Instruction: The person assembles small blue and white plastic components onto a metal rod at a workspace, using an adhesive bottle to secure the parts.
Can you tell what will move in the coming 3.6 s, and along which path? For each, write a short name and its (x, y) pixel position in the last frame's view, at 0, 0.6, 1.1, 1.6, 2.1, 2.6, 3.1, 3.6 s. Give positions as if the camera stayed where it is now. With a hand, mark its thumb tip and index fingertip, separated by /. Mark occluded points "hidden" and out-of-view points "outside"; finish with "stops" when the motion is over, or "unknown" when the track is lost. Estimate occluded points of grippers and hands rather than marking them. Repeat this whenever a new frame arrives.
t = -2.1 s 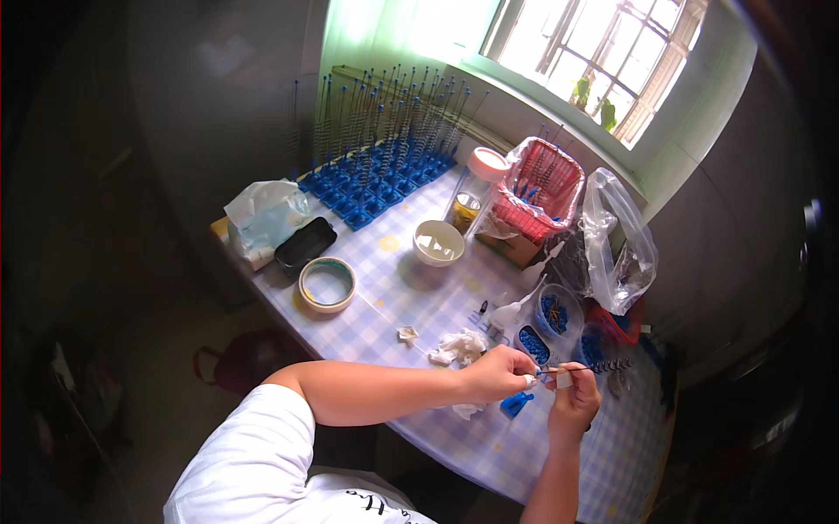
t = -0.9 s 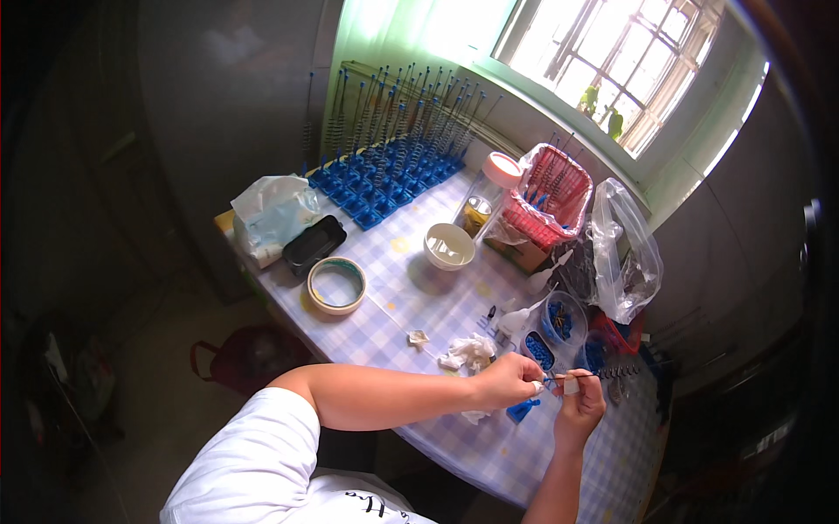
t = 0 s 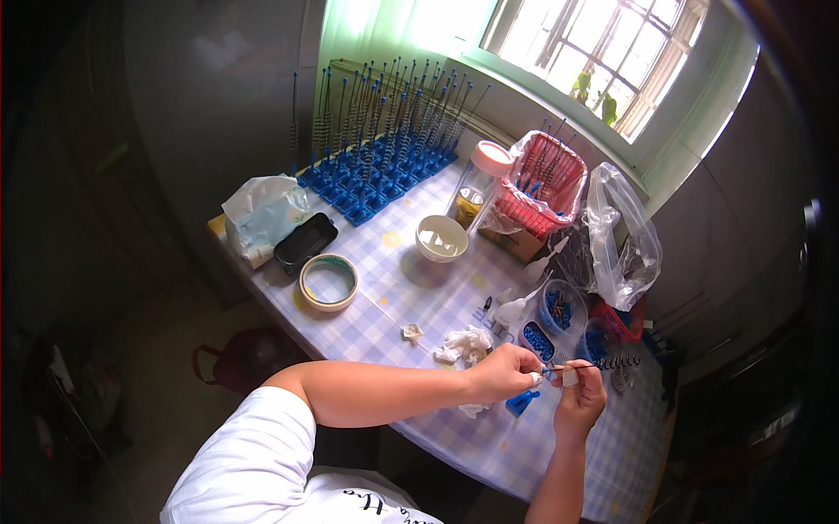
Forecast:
metal rod with black coil spring: (612, 363) (612, 363) (613, 362) (611, 362) (611, 361) (609, 362) (598, 362) (594, 363)

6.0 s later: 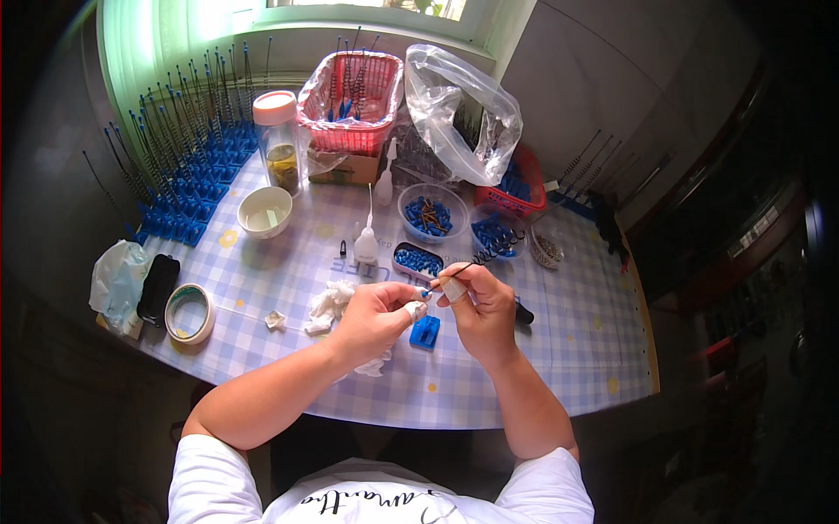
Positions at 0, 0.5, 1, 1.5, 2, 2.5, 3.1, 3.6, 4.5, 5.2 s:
metal rod with black coil spring: (484, 257) (484, 256) (484, 257) (486, 254) (492, 246) (491, 247) (490, 242) (492, 239) (497, 236) (462, 255)
left hand: (423, 307)/(428, 301) (422, 310)/(427, 301) (423, 311)/(427, 302) (425, 312)/(428, 302) (426, 310)/(428, 300) (420, 303)/(422, 299) (417, 306)/(419, 303) (417, 305)/(419, 302) (424, 309)/(425, 295) (395, 266)/(397, 266)
right hand: (446, 283)/(444, 277) (446, 282)/(443, 276) (446, 282)/(444, 277) (448, 280)/(447, 275) (454, 271)/(452, 269) (448, 275)/(446, 273) (451, 272)/(444, 269) (450, 273)/(445, 269) (460, 267)/(455, 265) (503, 258)/(500, 243)

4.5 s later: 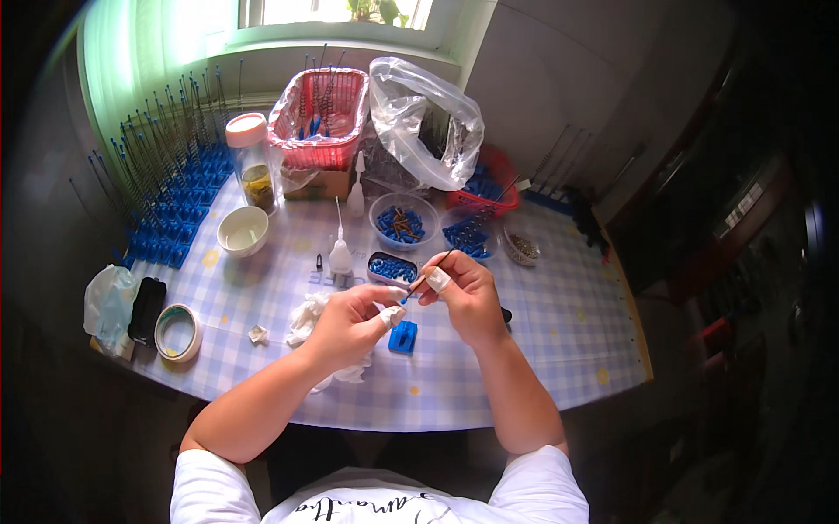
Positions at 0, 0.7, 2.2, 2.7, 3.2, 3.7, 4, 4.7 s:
metal rod with black coil spring: (464, 237) (432, 259) (536, 233) (546, 234) (546, 234) (542, 234) (539, 234) (509, 229)
small blue tip bead: (404, 300) hidden (613, 251) (618, 256) (624, 256) (617, 253) (614, 253) (586, 216)
left hand: (399, 314)/(400, 301) (367, 273)/(369, 274) (391, 287)/(395, 281) (440, 229)/(443, 229) (398, 214)/(404, 213) (399, 223)/(403, 220) (398, 225)/(403, 221) (415, 268)/(410, 252)
right hand: (430, 271)/(426, 269) (475, 259)/(470, 245) (508, 227)/(504, 222) (521, 224)/(519, 219) (518, 225)/(515, 219) (515, 227)/(514, 218) (513, 229)/(511, 218) (479, 231)/(473, 227)

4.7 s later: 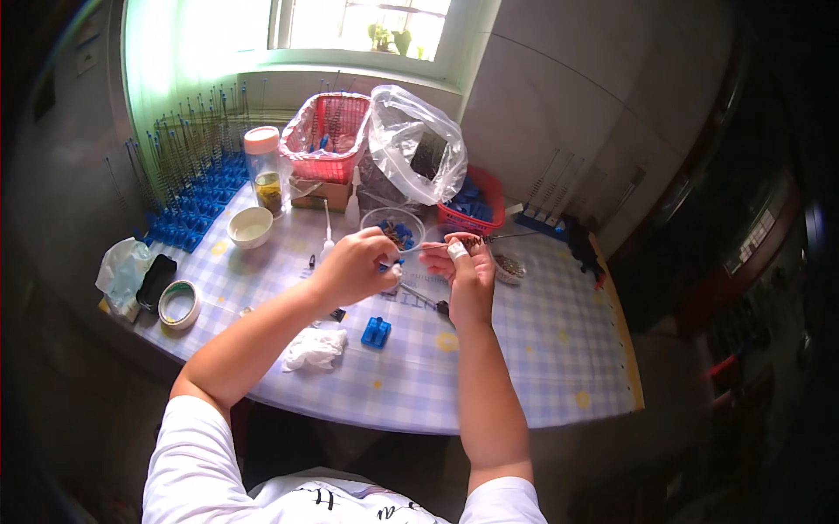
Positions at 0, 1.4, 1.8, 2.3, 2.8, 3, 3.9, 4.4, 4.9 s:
metal rod with black coil spring: (482, 240) hidden (449, 253) (451, 253) (453, 247) (459, 249) (457, 248) (455, 254) (453, 257)
small blue tip bead: (560, 228) hidden (539, 221) (547, 222) (528, 219) (528, 226) (527, 231) (526, 240) (524, 246)
left hand: (393, 272)/(391, 257) (374, 284)/(370, 271) (375, 286)/(371, 272) (373, 284)/(371, 270) (376, 283)/(377, 265) (378, 283)/(378, 264) (385, 278)/(389, 266) (385, 272)/(394, 268) (382, 269)/(393, 267)

